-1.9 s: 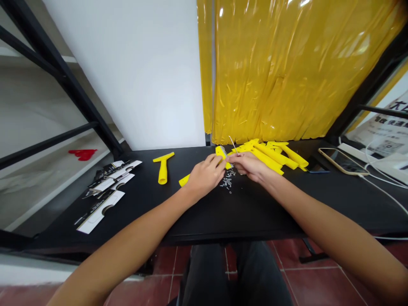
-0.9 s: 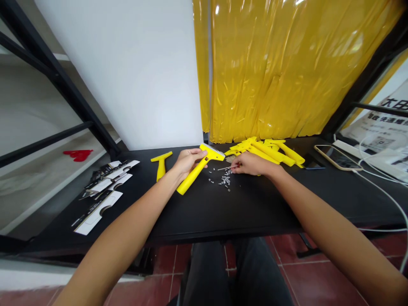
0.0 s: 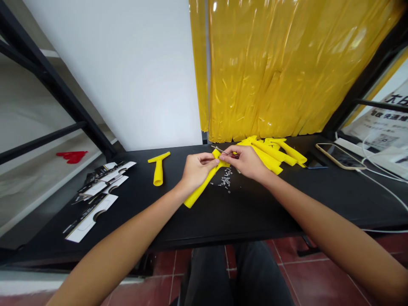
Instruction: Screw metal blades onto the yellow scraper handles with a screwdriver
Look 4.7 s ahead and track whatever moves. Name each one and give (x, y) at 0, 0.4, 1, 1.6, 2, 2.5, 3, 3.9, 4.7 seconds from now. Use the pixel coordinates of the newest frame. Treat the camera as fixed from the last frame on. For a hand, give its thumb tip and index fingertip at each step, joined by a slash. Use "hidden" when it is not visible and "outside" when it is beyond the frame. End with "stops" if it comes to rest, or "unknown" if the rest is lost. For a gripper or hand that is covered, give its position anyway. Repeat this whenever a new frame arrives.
yellow scraper with metal blade: (205, 182) (204, 183) (197, 174) (196, 172) (197, 173) (198, 174) (197, 173) (194, 172) (194, 171)
left hand: (221, 161)/(219, 161) (221, 162)/(221, 160) (210, 153)/(209, 153) (207, 152)/(206, 152) (207, 152)/(206, 153) (208, 153)/(206, 153) (207, 152)/(206, 153) (204, 150)/(203, 151) (202, 149)/(202, 149)
right hand: (220, 158)/(222, 161) (218, 158)/(221, 162) (226, 152)/(220, 146) (225, 156)/(222, 156) (226, 156)/(222, 157) (226, 156)/(224, 159) (226, 155)/(223, 157) (227, 151)/(225, 149) (226, 149)/(228, 154)

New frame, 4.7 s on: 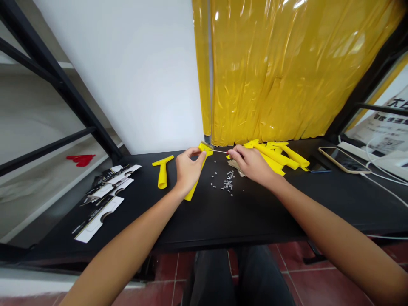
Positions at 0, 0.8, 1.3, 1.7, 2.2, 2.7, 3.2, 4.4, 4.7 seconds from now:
yellow scraper with metal blade: (198, 174) (198, 172) (197, 173) (197, 173) (197, 173) (189, 164) (189, 169) (200, 169) (203, 183)
small screwdriver: (228, 153) (228, 153) (227, 152) (226, 153) (227, 156) (228, 157) (236, 190) (241, 144) (231, 147)
left hand: (206, 152)/(205, 153) (205, 152)/(205, 150) (205, 153)/(207, 151) (204, 152)/(206, 152) (205, 153)/(206, 151) (196, 146)/(194, 144) (196, 149)/(196, 149) (214, 157)/(216, 152) (222, 162)/(223, 167)
right hand: (230, 153)/(231, 157) (230, 153)/(230, 157) (227, 155)/(229, 151) (227, 156)/(228, 154) (227, 152)/(234, 165) (229, 161)/(231, 165) (234, 199)/(231, 198) (230, 151)/(229, 148) (226, 155)/(226, 155)

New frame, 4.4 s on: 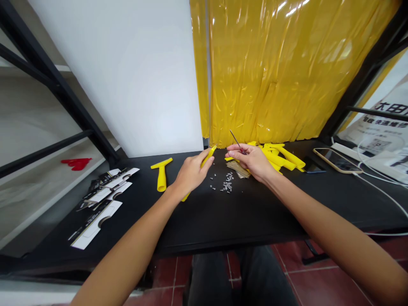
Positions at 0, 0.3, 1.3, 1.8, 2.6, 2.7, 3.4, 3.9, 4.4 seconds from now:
yellow scraper with metal blade: (199, 172) (202, 185) (205, 190) (204, 188) (197, 175) (194, 172) (192, 177) (202, 184) (203, 187)
small screwdriver: (239, 146) (230, 150) (224, 158) (229, 159) (241, 155) (236, 156) (231, 171) (231, 162) (229, 162)
left hand: (213, 160)/(215, 155) (221, 164)/(222, 170) (225, 174)/(225, 178) (226, 176)/(224, 176) (213, 171)/(218, 162) (211, 164)/(213, 161) (205, 158)/(205, 159) (219, 166)/(220, 170) (220, 170)/(220, 176)
right hand: (229, 153)/(227, 150) (225, 158)/(225, 157) (218, 167)/(222, 161) (218, 166)/(225, 170) (227, 156)/(226, 163) (227, 159)/(227, 163) (233, 172)/(232, 173) (221, 166)/(220, 165) (219, 169)/(223, 167)

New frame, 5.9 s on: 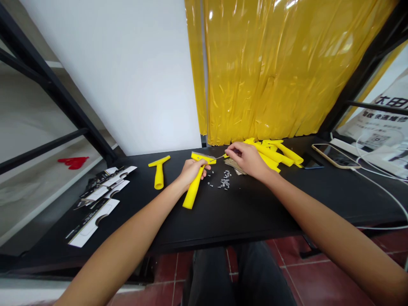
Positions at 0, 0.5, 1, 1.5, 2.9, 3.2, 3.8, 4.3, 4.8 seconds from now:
left hand: (208, 162)/(209, 167) (208, 163)/(210, 169) (209, 165)/(211, 171) (208, 164)/(209, 170) (204, 161)/(206, 166) (203, 160)/(205, 166) (204, 161)/(205, 166) (204, 159)/(202, 167) (203, 158)/(201, 166)

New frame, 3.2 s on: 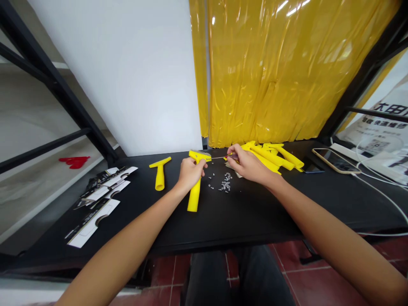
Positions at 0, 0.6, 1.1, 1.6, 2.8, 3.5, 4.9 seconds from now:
yellow scraper with metal blade: (196, 182) (195, 182) (196, 181) (195, 181) (189, 176) (173, 176) (163, 177)
small screwdriver: (225, 158) (225, 158) (226, 159) (225, 158) (224, 157) (260, 150) hidden
yellow scraper handle: hidden hidden hidden hidden hidden (265, 165) (232, 172)
left hand: (204, 162)/(207, 168) (205, 163)/(207, 168) (205, 161)/(203, 169) (205, 160)/(202, 168) (202, 160)/(198, 160) (179, 165)/(179, 162) (207, 164)/(207, 162)
right hand: (227, 160)/(226, 155) (227, 157)/(230, 160) (227, 159)/(228, 162) (227, 161)/(227, 163) (228, 156)/(228, 163) (253, 155)/(259, 155) (229, 175)/(236, 174)

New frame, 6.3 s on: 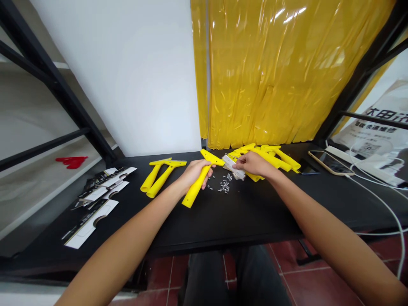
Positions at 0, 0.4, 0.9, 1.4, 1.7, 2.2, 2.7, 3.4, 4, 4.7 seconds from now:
small screwdriver: hidden (236, 148) (223, 156) (222, 161) (231, 151) (237, 163) (275, 145) (265, 131) (230, 147) (227, 147)
yellow scraper handle: (199, 180) (202, 183) (200, 187) (198, 190) (191, 184) (190, 185) (191, 185) (193, 184) stops
metal scraper blade: (232, 164) (230, 154) (220, 162) (219, 168) (208, 161) (208, 163) (209, 164) (211, 164) (215, 169) (214, 166)
yellow plastic clamp plate: hidden hidden hidden hidden hidden hidden hidden (260, 132) (219, 153) (215, 157)
left hand: (211, 162)/(214, 166) (215, 167)/(216, 169) (219, 167)/(218, 172) (219, 167)/(217, 177) (209, 161)/(208, 170) (208, 163)/(205, 172) (210, 164)/(206, 173) (210, 164)/(208, 172) (216, 168)/(214, 175) (214, 165)/(211, 172)
right hand: (232, 166)/(238, 171) (231, 157)/(231, 162) (218, 162)/(226, 166) (218, 169)/(226, 171) (227, 155)/(228, 166) (235, 168)/(237, 168) (277, 151)/(271, 144) (257, 137)/(258, 131) (221, 152)/(227, 153) (217, 156)/(218, 148)

